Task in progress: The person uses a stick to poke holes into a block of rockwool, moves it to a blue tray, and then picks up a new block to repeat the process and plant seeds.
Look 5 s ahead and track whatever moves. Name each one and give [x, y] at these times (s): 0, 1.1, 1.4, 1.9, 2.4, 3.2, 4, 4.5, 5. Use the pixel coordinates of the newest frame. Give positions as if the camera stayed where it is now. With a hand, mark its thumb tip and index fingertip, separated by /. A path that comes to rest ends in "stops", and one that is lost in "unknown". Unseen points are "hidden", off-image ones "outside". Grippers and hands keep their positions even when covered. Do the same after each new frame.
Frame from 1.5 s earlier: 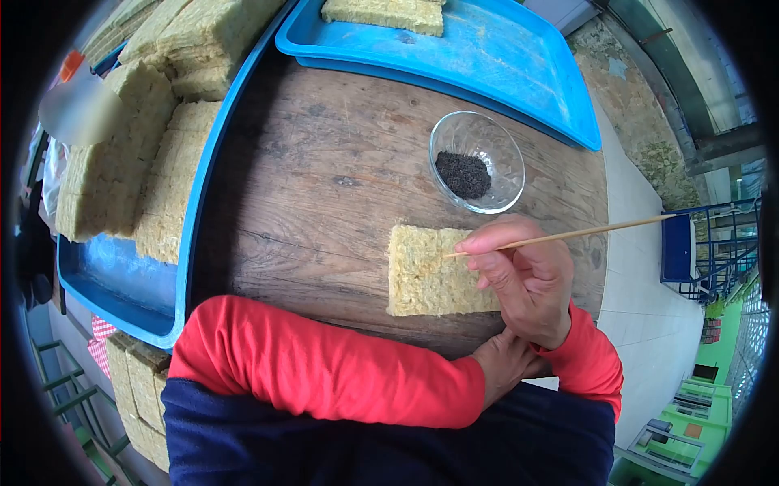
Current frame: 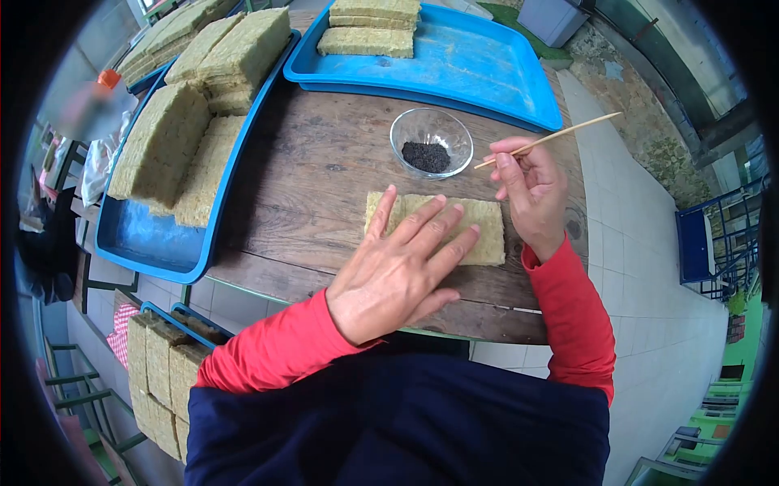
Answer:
thin wooden skewer: [548, 139] [534, 155] [537, 158] [537, 159] [567, 88] [438, 1] [436, 6] [545, 52] [606, 231]
yellow rockwool slab: [438, 228] [443, 228] [446, 231] [455, 246] [445, 116] [376, 26] [376, 28] [358, 34] [358, 34]
left hand: [451, 303]/[485, 239] [402, 262]/[435, 183] [403, 265]/[436, 184] [419, 288]/[451, 194] [398, 149]/[444, 65] [351, 45]/[371, 10] [348, 49]/[371, 15] [187, 103]/[165, 70] [206, 187]/[178, 191]
right hand: [498, 156]/[492, 147] [532, 187]/[516, 212] [533, 192]/[516, 215] [533, 194]/[516, 217] [554, 104]/[526, 115] [429, 14]/[414, 23] [429, 20]/[414, 30] [528, 82]/[497, 97] [581, 260]/[547, 268]

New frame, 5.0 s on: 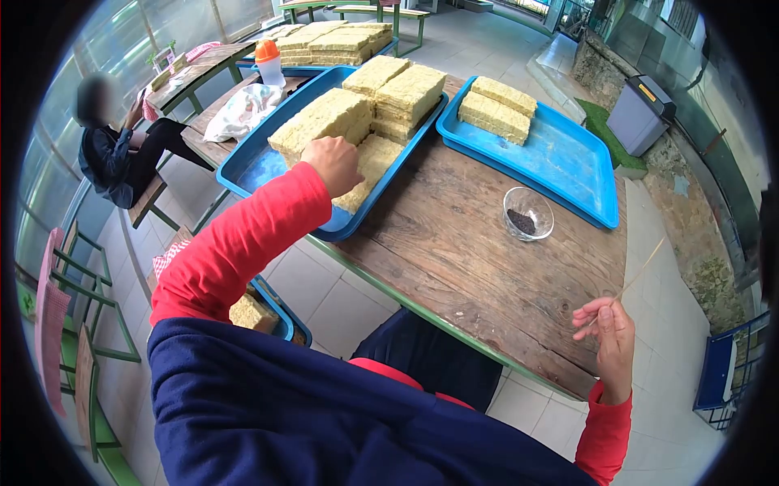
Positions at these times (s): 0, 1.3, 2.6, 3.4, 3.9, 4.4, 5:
thin wooden skewer: [626, 287] [612, 329] [515, 207] [508, 283] [478, 280] [505, 261] [510, 261]
yellow rockwool slab: [369, 168] [373, 141] [516, 273] stops
left hand: [360, 181]/[333, 172] [358, 137]/[375, 100] [526, 368]/[559, 351] stops
right hand: [607, 302]/[585, 309] [595, 338]/[573, 345] [533, 214]/[535, 214] [513, 270]/[517, 266] [495, 271]/[494, 265] [515, 265]/[515, 259] [518, 268]/[516, 263]

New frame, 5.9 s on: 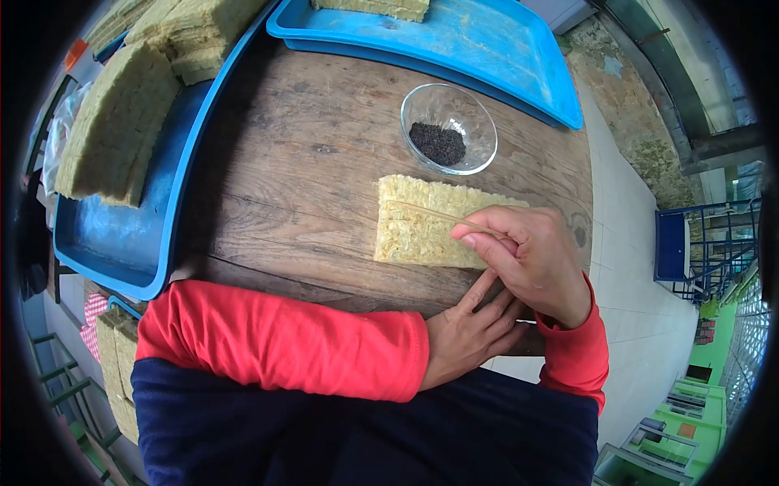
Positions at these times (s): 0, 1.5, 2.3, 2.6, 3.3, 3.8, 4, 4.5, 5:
thin wooden skewer: [458, 220] [406, 110] [465, 257] [491, 230] [481, 228] [524, 221] [500, 238] [503, 239] [514, 223]
left hand: [486, 349]/[525, 321] [493, 369]/[520, 307] [477, 353]/[520, 318] [478, 354]/[520, 319] [477, 355]/[520, 317] stops
right hand: [471, 238]/[466, 234] [457, 125]/[464, 128] [493, 254]/[497, 247] [516, 241]/[522, 233] [508, 238]/[512, 231] [540, 241]/[546, 238] [527, 254]/[531, 251] [529, 254]/[530, 251] [537, 242]/[539, 240]

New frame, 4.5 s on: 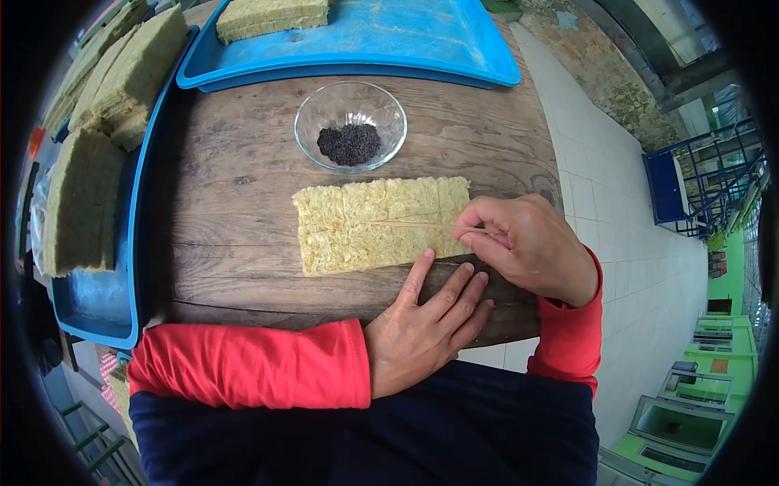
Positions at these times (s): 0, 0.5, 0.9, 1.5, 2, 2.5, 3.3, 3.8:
thin wooden skewer: [438, 226] [448, 206] [454, 197] [436, 210] [444, 201] [442, 159] [431, 218] [443, 181]
right hand: [470, 236]/[473, 231] [479, 221]/[483, 217] [479, 217]/[481, 214] [472, 224]/[479, 219] [474, 218]/[481, 216] [473, 192]/[476, 190] [470, 229]/[478, 221] [476, 206]/[481, 206]

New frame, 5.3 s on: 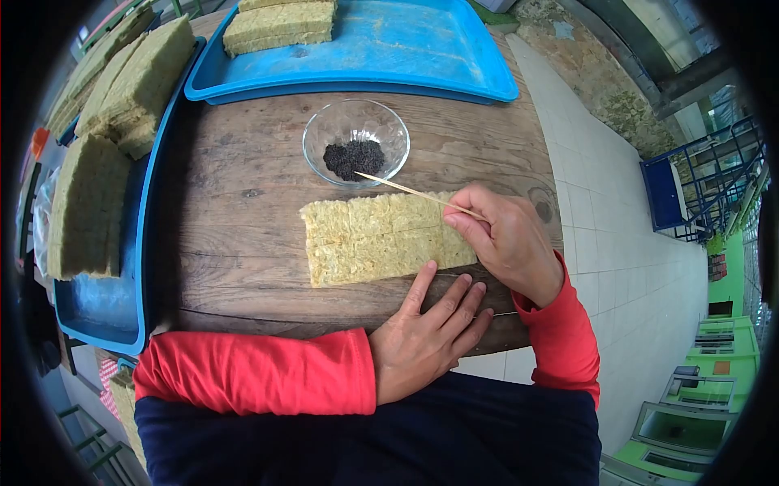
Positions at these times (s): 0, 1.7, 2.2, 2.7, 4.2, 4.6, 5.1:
thin wooden skewer: [426, 196] [454, 152] [448, 157] [466, 150] [559, 208] [548, 219] [540, 224]
right hand: [454, 214]/[460, 208] [463, 205]/[470, 217] [462, 202]/[455, 211] [471, 201]/[458, 216] [502, 204]/[486, 211] [475, 244]/[470, 235] [474, 245]/[467, 240]

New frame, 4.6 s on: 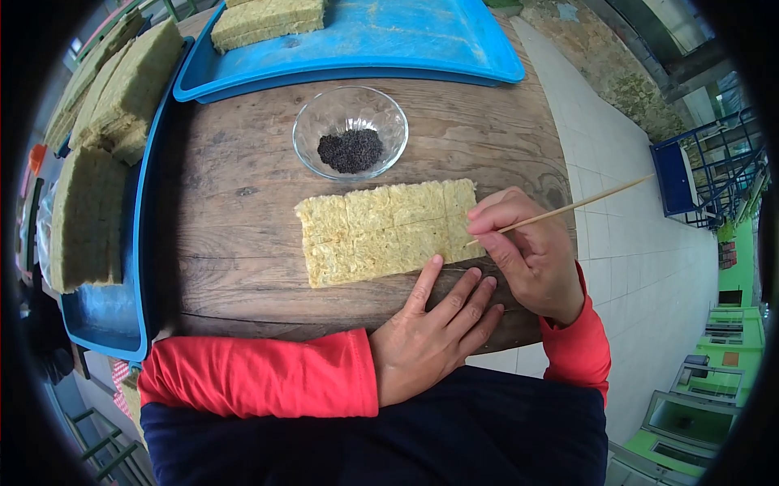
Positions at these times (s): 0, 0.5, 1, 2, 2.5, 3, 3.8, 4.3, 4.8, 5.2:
thin wooden skewer: [560, 210] [552, 215] [548, 219] [559, 197] [560, 201] [557, 198] [556, 195] stops
right hand: [481, 237]/[476, 228] [480, 239]/[473, 234] [478, 241]/[471, 239] [492, 218]/[485, 215] [489, 219]/[486, 215] [488, 218]/[484, 214] [491, 219]/[485, 213] [487, 222]/[478, 217] [491, 216]/[483, 211] [486, 224]/[480, 218]

